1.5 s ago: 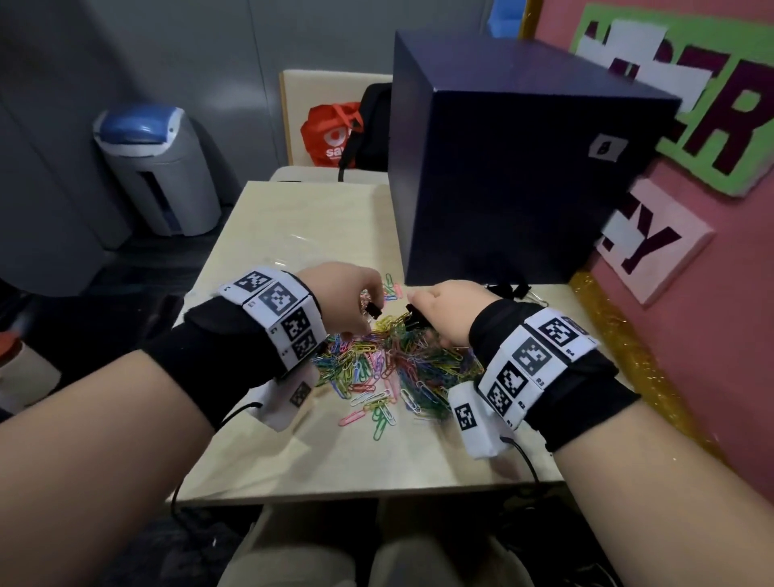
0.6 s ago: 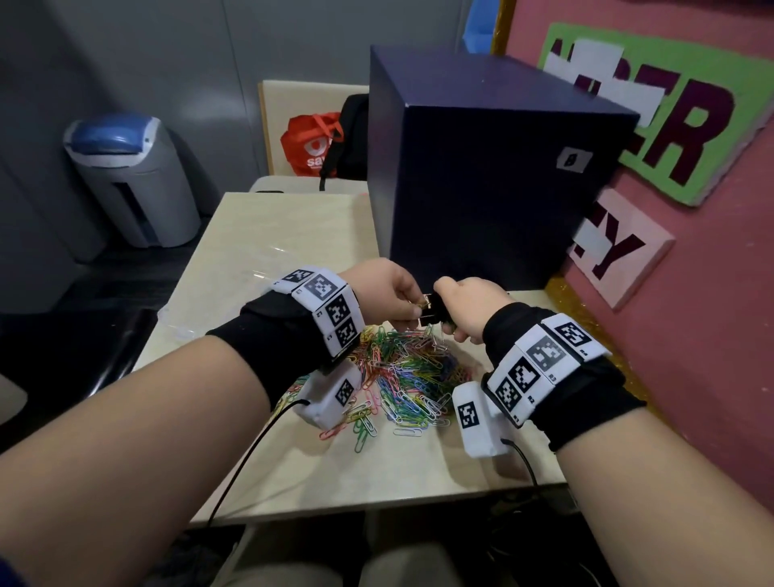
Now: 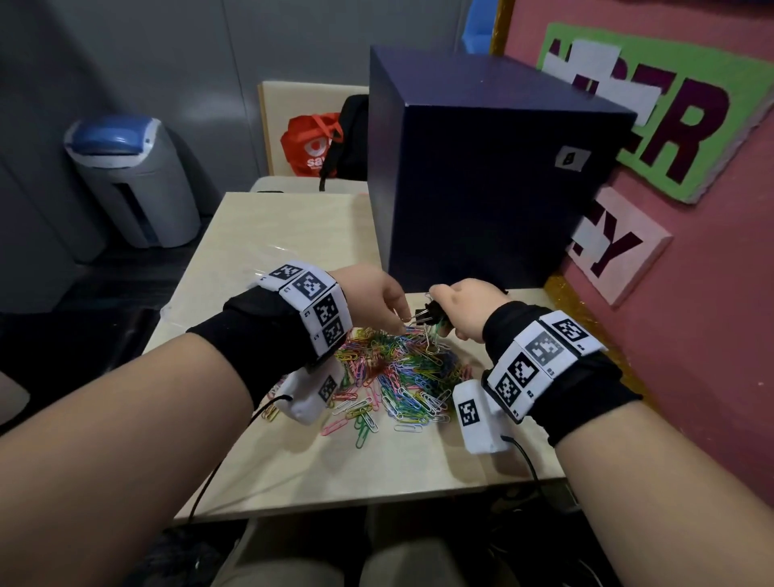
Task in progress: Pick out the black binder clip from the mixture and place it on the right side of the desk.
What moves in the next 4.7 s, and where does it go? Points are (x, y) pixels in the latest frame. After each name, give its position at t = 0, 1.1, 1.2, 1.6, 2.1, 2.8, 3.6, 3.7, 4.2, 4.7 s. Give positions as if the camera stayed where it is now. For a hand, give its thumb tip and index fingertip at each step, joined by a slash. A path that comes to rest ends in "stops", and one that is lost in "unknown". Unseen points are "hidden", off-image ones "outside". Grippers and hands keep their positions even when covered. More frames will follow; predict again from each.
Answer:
black binder clip: (426, 316) (439, 304) (439, 304) hidden hidden hidden hidden hidden hidden hidden
black binder clip: (439, 316) (480, 283) hidden hidden hidden hidden hidden hidden hidden hidden
black binder clip: hidden hidden hidden hidden hidden hidden (331, 311) (331, 311) (336, 318) (375, 318)
black binder clip: hidden hidden hidden hidden hidden hidden (295, 352) (295, 352) (295, 352) (327, 330)
left hand: (406, 326)/(409, 316) (405, 327)/(402, 310) (402, 341)/(387, 328) (394, 355)/(394, 341) (391, 332)/(393, 323) (366, 329)/(369, 314) (264, 315)/(268, 316) (257, 310)/(265, 311) (291, 321)/(290, 312) (307, 344)/(286, 338)
right hand: (439, 284)/(446, 316) (475, 289)/(487, 287) (461, 302)/(462, 297) (433, 323)/(423, 308) (416, 316)/(419, 312) (407, 328)/(406, 328) (376, 322)/(361, 310) (378, 324)/(375, 317) (340, 316)/(331, 314) (391, 287)/(378, 291)

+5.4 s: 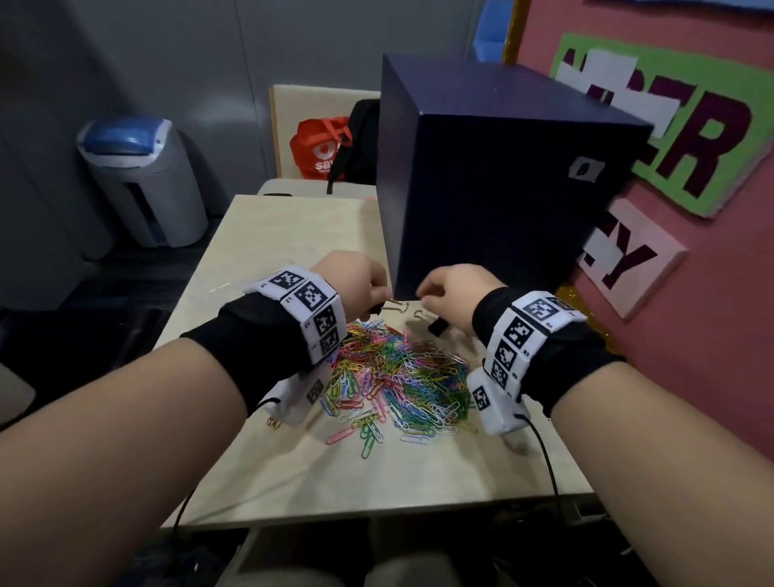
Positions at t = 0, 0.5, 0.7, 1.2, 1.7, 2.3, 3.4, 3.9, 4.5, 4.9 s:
small black binder clip: (343, 294) (343, 294) (343, 294) (343, 294) (343, 294) (368, 316) hidden hidden hidden hidden
black binder clip: hidden hidden hidden (331, 348) (331, 348) (336, 350) hidden (364, 319) hidden hidden
left hand: (389, 286)/(379, 297) (381, 312)/(377, 302) (365, 336)/(348, 328) (320, 338)/(322, 339) (322, 346)/(337, 322) (336, 352)/(332, 339) (337, 345)/(344, 321) (360, 314)/(360, 283) (290, 346)/(285, 346) (289, 350)/(288, 346)
right hand: (425, 296)/(420, 293) (469, 304)/(474, 310) (446, 304)/(442, 292) (382, 322)/(378, 323) (376, 312)/(372, 314) (378, 313)/(383, 320) (432, 304)/(418, 295) (369, 314)/(375, 313) (369, 316)/(356, 310) (346, 325)/(341, 319)

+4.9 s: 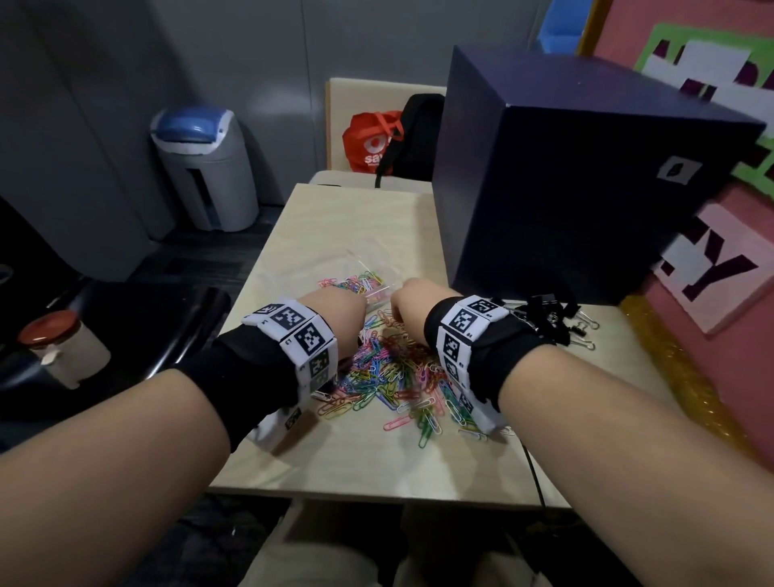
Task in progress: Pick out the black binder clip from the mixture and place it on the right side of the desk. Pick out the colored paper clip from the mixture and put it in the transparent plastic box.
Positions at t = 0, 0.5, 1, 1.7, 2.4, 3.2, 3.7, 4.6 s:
black binder clip: hidden (394, 316) (495, 306) hidden hidden hidden hidden hidden
black binder clip: hidden hidden hidden (338, 353) (320, 339) (298, 323) (288, 340) (400, 317)
left hand: (349, 335)/(348, 331) (389, 318)/(381, 312) (486, 294)/(481, 277) (336, 336)/(330, 331) (334, 348)/(330, 345) (290, 317)/(299, 318) (284, 325)/(288, 322) (401, 307)/(392, 314)
right hand: (405, 315)/(398, 310) (435, 306)/(443, 311) (545, 310)/(544, 302) (439, 321)/(434, 317) (392, 329)/(364, 316) (338, 348)/(317, 346) (330, 373)/(319, 365) (445, 318)/(457, 309)

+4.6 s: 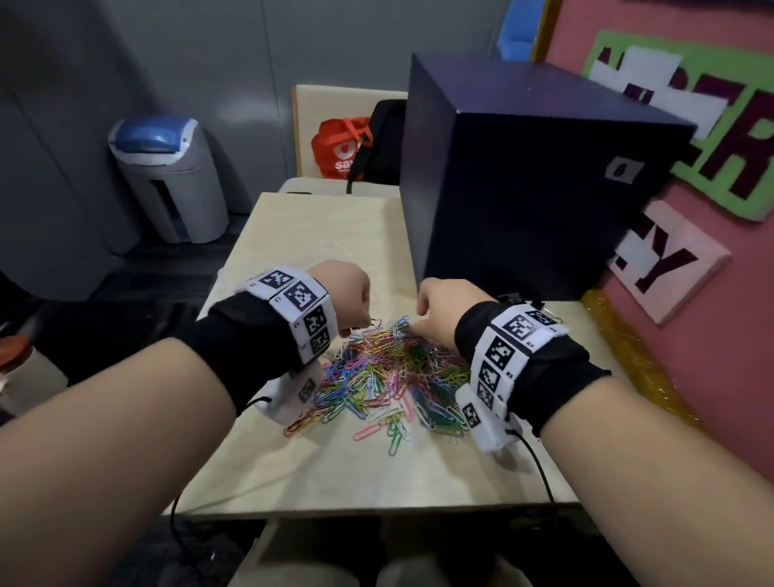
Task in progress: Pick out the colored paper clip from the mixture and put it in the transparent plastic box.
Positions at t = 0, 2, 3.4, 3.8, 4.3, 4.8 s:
bunch of colored paper clips: hidden hidden (352, 356) (355, 351) (350, 339) (333, 279)
bunch of colored paper clips: hidden hidden (394, 348) (377, 341) (373, 336) (378, 328)
left hand: (367, 314)/(359, 321) (331, 335)/(349, 313) (328, 375)/(339, 332) (363, 371)/(358, 329) (345, 340)/(349, 328) (327, 279)/(325, 270)
right hand: (412, 323)/(424, 312) (464, 356)/(467, 347) (421, 349)/(418, 332) (362, 370)/(387, 322) (392, 333)/(379, 321) (400, 321)/(379, 313)

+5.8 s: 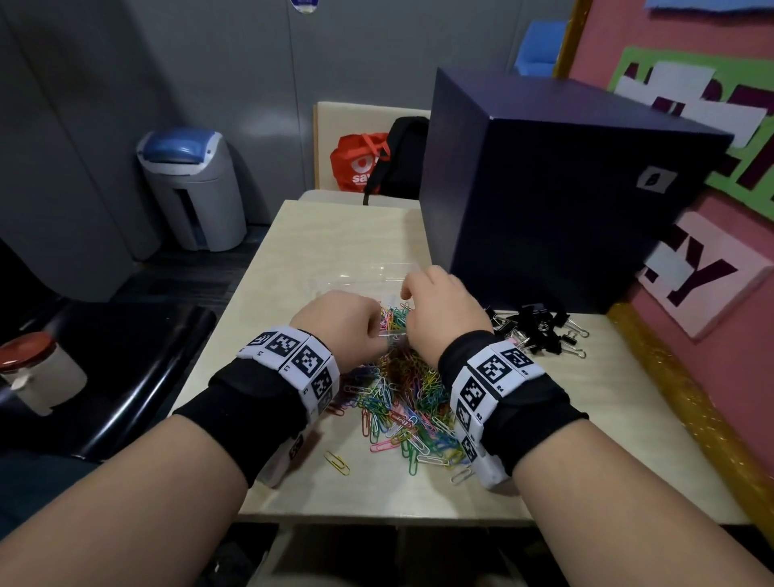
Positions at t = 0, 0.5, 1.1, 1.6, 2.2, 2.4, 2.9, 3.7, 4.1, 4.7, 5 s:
bunch of colored paper clips: hidden hidden hidden hidden hidden hidden (384, 369) (369, 305) (364, 309) hidden hidden
bunch of colored paper clips: hidden hidden hidden hidden hidden hidden (422, 353) (417, 303) (396, 307) hidden hidden
left hand: (385, 337)/(371, 338) (373, 361)/(374, 348) (361, 289)/(358, 284) (364, 314)/(364, 310) (367, 324)/(372, 316) (395, 357)/(386, 348) (377, 380)/(383, 366) (368, 305)/(370, 299) (355, 298)/(358, 293) (343, 380)/(341, 363) (350, 355)/(343, 348)
right hand: (416, 306)/(401, 293) (392, 367)/(396, 347) (421, 340)/(399, 334) (421, 339)/(398, 333) (413, 340)/(392, 344) (412, 309)/(397, 313) (410, 342)/(429, 323) (426, 302)/(413, 296) (418, 318)/(417, 311) (410, 351)/(396, 341) (420, 320)/(413, 318)

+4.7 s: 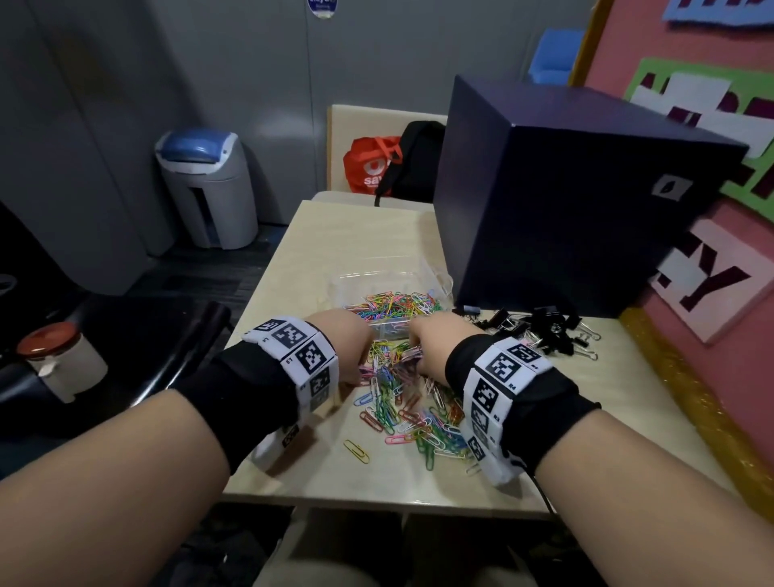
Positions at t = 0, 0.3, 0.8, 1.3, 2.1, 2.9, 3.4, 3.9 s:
bunch of colored paper clips: hidden hidden hidden hidden (398, 372) (420, 275) (405, 301) (405, 301)
left hand: (362, 374)/(359, 358) (369, 350)/(362, 343) (383, 295)/(379, 280) (381, 321)/(377, 318) (337, 389)/(335, 371) (383, 294)/(390, 294) (376, 334)/(375, 327) (402, 351)/(402, 314)
right hand: (427, 348)/(413, 338) (437, 318)/(430, 316) (422, 288)/(406, 276) (444, 307)/(416, 307) (396, 387)/(399, 349) (421, 284)/(423, 279) (437, 321)/(408, 313) (436, 331)/(412, 311)

